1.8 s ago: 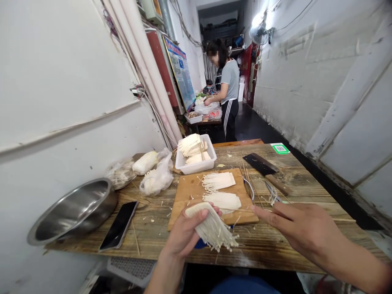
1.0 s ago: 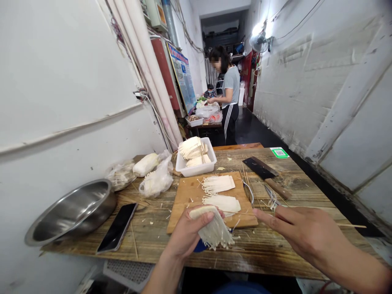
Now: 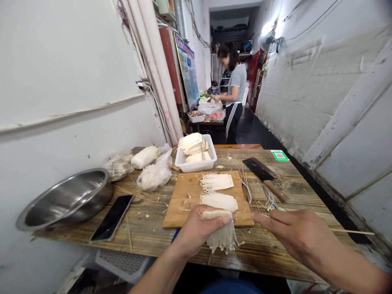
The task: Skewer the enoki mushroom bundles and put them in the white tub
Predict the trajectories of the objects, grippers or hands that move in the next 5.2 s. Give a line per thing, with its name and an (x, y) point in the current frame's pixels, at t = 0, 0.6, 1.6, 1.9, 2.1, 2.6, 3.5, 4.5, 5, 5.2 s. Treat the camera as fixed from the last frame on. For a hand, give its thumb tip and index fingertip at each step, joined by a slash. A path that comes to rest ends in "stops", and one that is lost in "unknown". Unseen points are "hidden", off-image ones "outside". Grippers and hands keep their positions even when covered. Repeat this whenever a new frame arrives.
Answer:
enoki mushroom bundle: (221, 229) (225, 227) (226, 222) (229, 227) (230, 231) (230, 231) (231, 238) (235, 241) stops
bamboo skewer: (303, 224) (295, 219) (281, 217) (277, 221) (274, 219) (270, 221) (269, 223) (274, 226) stops
left hand: (231, 220)/(232, 219) (231, 214)/(236, 210) (229, 217)/(233, 214) unknown
right hand: (277, 226)/(254, 217) (270, 218)/(250, 215) (265, 219)/(246, 215) (264, 221)/(246, 222) (263, 221)/(245, 220) (263, 225)/(245, 221) (254, 225)/(246, 230) (265, 230)/(251, 229) (263, 227)/(248, 226) (264, 229)/(250, 229)

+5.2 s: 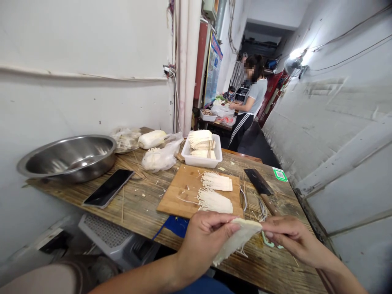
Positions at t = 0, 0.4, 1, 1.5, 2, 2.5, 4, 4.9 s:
enoki mushroom bundle: (239, 238) (237, 244) (237, 247) (229, 222) (234, 216) (231, 219) (233, 212) (221, 205)
bamboo skewer: (276, 233) (274, 231) (272, 229) (261, 222) (267, 225) (258, 215) (259, 212) (251, 205)
left hand: (241, 224)/(244, 229) (243, 226)/(249, 232) (246, 229)/(252, 229) (228, 218)/(230, 208) (238, 213)/(228, 217) (245, 210)/(238, 212) unknown
right hand: (266, 234)/(251, 232) (265, 233)/(250, 230) (259, 229)/(254, 235) (261, 226)/(247, 218) (254, 220)/(242, 216) (246, 210)/(239, 214) (251, 209)/(243, 211) (251, 205)/(243, 205)

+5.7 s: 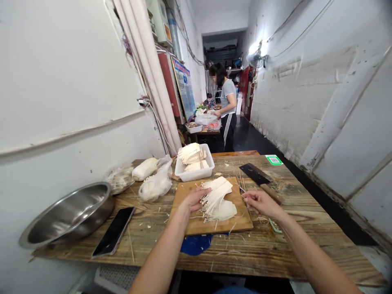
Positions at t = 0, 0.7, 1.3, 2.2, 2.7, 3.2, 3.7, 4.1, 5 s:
enoki mushroom bundle: (216, 194) (209, 162) (203, 152) (193, 154) stops
enoki mushroom bundle: (218, 187) (218, 187) (218, 187) (218, 187) (218, 187) (218, 187) (220, 187) (220, 187) (187, 173)
bamboo skewer: (242, 194) (231, 168) (215, 156) (200, 155) hidden hidden hidden hidden hidden
left hand: (212, 190)/(214, 191) (197, 191)/(197, 189) (192, 208)/(195, 209) (192, 210)/(196, 210) (208, 213)/(208, 203) (224, 195)/(222, 185) (223, 193)/(228, 178) (222, 191)/(226, 181) (189, 166)/(190, 161)
right hand: (243, 200)/(241, 198) (236, 175)/(232, 178) (218, 162)/(216, 164) (199, 157)/(201, 156) (256, 206)/(258, 209) (252, 206)/(256, 207) (262, 204)/(260, 206) (261, 204)/(257, 199) (258, 194)/(252, 191)

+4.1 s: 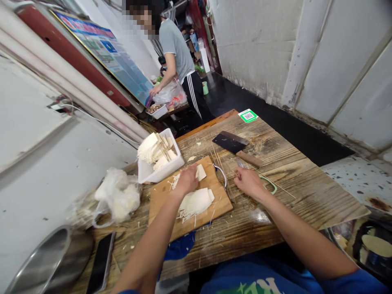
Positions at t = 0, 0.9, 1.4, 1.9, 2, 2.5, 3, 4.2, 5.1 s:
enoki mushroom bundle: (195, 174) (142, 182) (153, 217) (149, 226) (149, 227) (149, 229) (149, 231) (155, 241) (161, 242)
bamboo skewer: hidden hidden (190, 189) (195, 198) (195, 198) (200, 202) (205, 206) (212, 223) (201, 229)
left hand: (196, 179)/(199, 165) (129, 179)/(136, 168) (134, 215)/(151, 200) (125, 231)/(144, 209) (124, 231)/(143, 210) (126, 234)/(145, 214) (133, 235)/(148, 221) (147, 250)/(157, 236) (146, 256)/(155, 237)
right hand: (238, 178)/(234, 173) (230, 171)/(224, 169) (195, 191)/(185, 190) (200, 201)/(183, 201) (201, 201)/(183, 202) (206, 203)/(185, 205) (206, 209)/(185, 210) (194, 229)/(176, 228) (189, 233)/(171, 239)

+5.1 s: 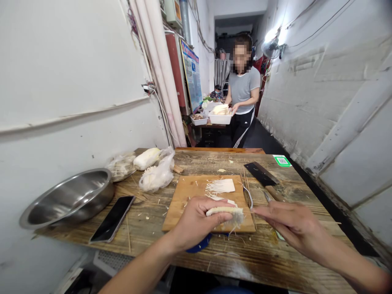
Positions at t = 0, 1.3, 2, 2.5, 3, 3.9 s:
enoki mushroom bundle: (227, 216) (242, 228) (244, 232) (239, 229) (242, 242) (236, 233)
bamboo skewer: (285, 216) (286, 219) (288, 222) (277, 220) (276, 225) (275, 227)
left hand: (233, 216)/(237, 208) (241, 225)/(244, 215) (237, 222)/(241, 218) (233, 221)/(237, 219) (236, 226)/(239, 223) (235, 225)/(237, 217)
right hand: (268, 217)/(250, 215) (270, 222)/(255, 220) (272, 225)/(258, 224) (270, 225)/(254, 223) (272, 228)/(251, 224) (267, 230)/(251, 226)

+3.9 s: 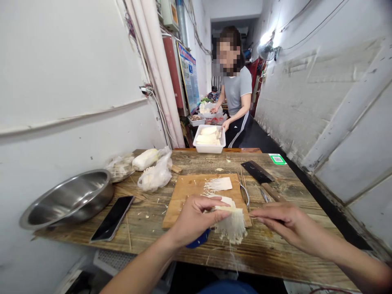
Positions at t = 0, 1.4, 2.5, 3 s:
enoki mushroom bundle: (231, 223) (232, 221) (215, 183) (207, 175)
bamboo skewer: (266, 216) (263, 218) (243, 184) (229, 173)
left hand: (230, 215)/(232, 209) (236, 216)/(238, 206) (184, 190)/(206, 189) (199, 187)/(202, 182)
right hand: (259, 219)/(245, 217) (255, 217)/(242, 216) (240, 184)/(233, 182) (224, 174)/(221, 176)

